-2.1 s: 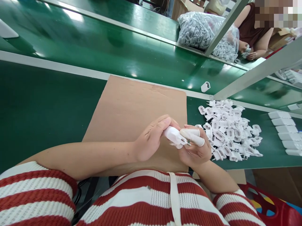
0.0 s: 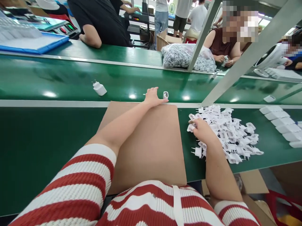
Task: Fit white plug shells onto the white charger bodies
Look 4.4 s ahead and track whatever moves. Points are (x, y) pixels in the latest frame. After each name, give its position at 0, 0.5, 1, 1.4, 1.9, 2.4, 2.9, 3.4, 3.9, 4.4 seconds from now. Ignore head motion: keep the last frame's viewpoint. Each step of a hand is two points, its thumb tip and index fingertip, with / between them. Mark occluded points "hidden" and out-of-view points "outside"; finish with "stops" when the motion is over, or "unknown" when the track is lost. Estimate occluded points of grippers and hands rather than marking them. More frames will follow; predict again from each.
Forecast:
white charger body: (166, 95) (168, 123) (163, 131) (157, 133) (154, 133) (155, 134) (159, 135) (152, 136) (146, 143) (152, 140)
white plug shell: (192, 127) (191, 121) (174, 125) (166, 132) (163, 133) (166, 133) (165, 130) (168, 136) (164, 134) (165, 133)
left hand: (165, 100)/(158, 89) (166, 127)/(170, 121) (169, 138)/(168, 132) (168, 137)/(167, 135) (168, 137)/(166, 136) (166, 137)/(166, 136) (166, 136)/(166, 135) (157, 136)/(167, 132) (157, 130)/(158, 143) (158, 128)/(164, 140)
right hand: (194, 127)/(189, 123) (190, 119)/(188, 116) (175, 129)/(176, 125) (169, 133)/(167, 128) (168, 133)/(163, 130) (171, 134)/(168, 135) (163, 136)/(165, 121) (168, 143)/(171, 131) (164, 146)/(170, 131) (165, 145)/(172, 128)

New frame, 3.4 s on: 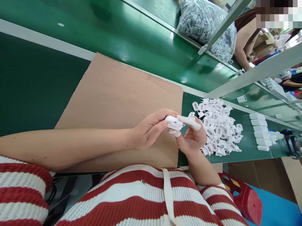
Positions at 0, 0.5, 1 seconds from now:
white charger body: (172, 122) (164, 130) (171, 128)
left hand: (168, 122)/(179, 119) (167, 113)/(165, 129) (168, 111)/(172, 127)

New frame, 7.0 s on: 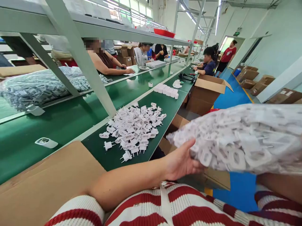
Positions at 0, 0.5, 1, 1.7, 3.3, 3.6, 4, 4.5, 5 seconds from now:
clear bag of white plug shells: (241, 139) (199, 98) (183, 92) (168, 97) (158, 103) (149, 106) stops
white charger body: (46, 143) (46, 143) (46, 143) (46, 143) (46, 143) outside outside (45, 166) (28, 180)
left hand: (192, 137)/(208, 149) (156, 88)/(163, 91) (158, 104)/(156, 101) (141, 112)/(144, 110) (159, 123)/(157, 106) outside outside outside outside

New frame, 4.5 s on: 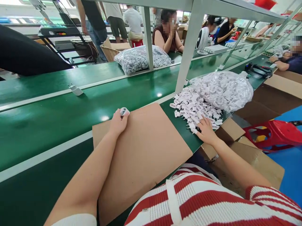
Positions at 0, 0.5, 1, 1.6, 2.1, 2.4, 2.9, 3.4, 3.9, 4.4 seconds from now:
white charger body: (124, 112) (122, 116) (146, 128) (146, 133) (139, 138) (139, 139) (138, 140) (139, 139) (143, 134) (150, 134)
white plug shell: hidden (178, 113) (162, 118) (154, 125) (147, 133) (146, 135) (144, 136) (145, 135) (145, 132) (149, 131)
left hand: (126, 113)/(123, 111) (126, 117)/(122, 115) (149, 128)/(146, 126) (158, 136)/(154, 131) (155, 136)/(155, 134) (155, 136)/(154, 134) (155, 135)/(154, 134) (155, 135)/(155, 135) (153, 134)/(153, 131) (143, 132)/(151, 130)
right hand: (194, 129)/(194, 126) (180, 114)/(176, 113) (159, 117)/(154, 113) (158, 126)/(154, 121) (155, 132)/(149, 128) (156, 132)/(149, 131) (155, 131)/(148, 131) (156, 130)/(154, 133) (154, 134)/(147, 125) (160, 134)/(150, 131)

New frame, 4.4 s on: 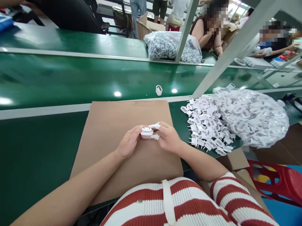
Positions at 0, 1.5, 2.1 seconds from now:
white charger body: (147, 134) (106, 89) (106, 89)
white plug shell: (147, 130) (102, 84) (102, 84)
white charger body: (159, 90) (154, 112) (153, 127)
white plug shell: hidden (171, 114) (159, 125)
left hand: (141, 127)/(150, 127) (154, 115)/(155, 106) (162, 130)/(158, 127)
right hand: (158, 135)/(148, 128) (172, 113)/(172, 108) (164, 125)/(158, 121)

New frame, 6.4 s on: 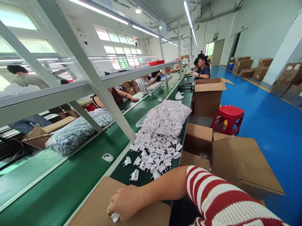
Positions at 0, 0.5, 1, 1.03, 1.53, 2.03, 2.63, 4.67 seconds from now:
white charger body: (108, 158) (108, 158) (108, 158) (108, 158) (108, 158) (61, 209) outside hidden
white plug shell: (115, 217) (115, 220) (116, 224) (117, 221) (108, 206) (107, 196) outside hidden
right hand: (116, 220)/(111, 217) outside/(109, 220) (123, 221)/(116, 221) (123, 219)/(117, 221) (103, 211)/(105, 202) (105, 198)/(107, 191) (112, 217)/outside unknown

